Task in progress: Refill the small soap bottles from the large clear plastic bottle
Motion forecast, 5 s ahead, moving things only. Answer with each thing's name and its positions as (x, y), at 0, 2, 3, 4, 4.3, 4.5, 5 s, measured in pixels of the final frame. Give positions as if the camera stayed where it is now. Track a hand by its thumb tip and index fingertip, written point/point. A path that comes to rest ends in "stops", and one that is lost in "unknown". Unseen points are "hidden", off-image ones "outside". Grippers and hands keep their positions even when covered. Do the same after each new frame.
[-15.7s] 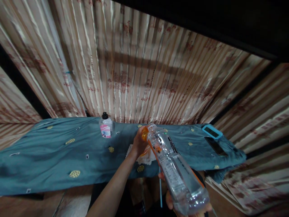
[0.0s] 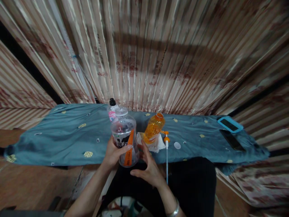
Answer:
large clear plastic bottle: (125, 140) (124, 128) stops
orange pump top with tube: (167, 141) (215, 120) (169, 105) (163, 112) stops
left hand: (132, 143)/(125, 135) (159, 134)/(149, 119) (160, 132)/(154, 122) stops
right hand: (132, 172)/(141, 141) (216, 118)/(212, 118) (164, 114)/(164, 108) (159, 119)/(157, 115) (156, 119)/(159, 112) (158, 121)/(158, 110) (159, 118)/(156, 116)

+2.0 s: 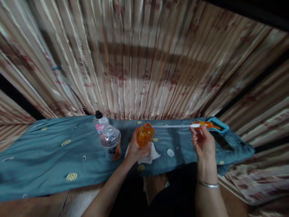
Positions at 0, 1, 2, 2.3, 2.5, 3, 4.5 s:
orange pump top with tube: (201, 125) (155, 117) (150, 124) stops
left hand: (150, 145)/(140, 128) (151, 143)/(145, 132) stops
right hand: (202, 123)/(199, 124) (151, 126)/(152, 119) (147, 131)/(147, 125) (145, 131)/(148, 122) (147, 132)/(147, 120) (148, 129)/(146, 126) (144, 129)/(148, 124)

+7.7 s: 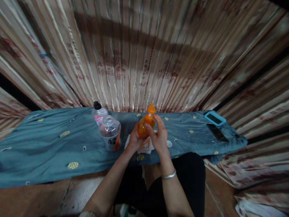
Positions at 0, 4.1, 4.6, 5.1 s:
white tissue: (145, 147) (160, 123) (153, 119) (156, 124)
left hand: (150, 134)/(143, 123) (150, 140)/(140, 127) (148, 138)/(140, 126) (150, 132)/(143, 127)
right hand: (147, 124)/(152, 116) (155, 125)/(153, 123) (149, 122)/(150, 116) (148, 129)/(155, 120)

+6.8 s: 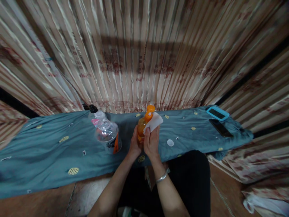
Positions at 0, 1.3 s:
white tissue: (154, 122) (156, 115)
right hand: (142, 130)/(149, 120) (153, 120)/(150, 117)

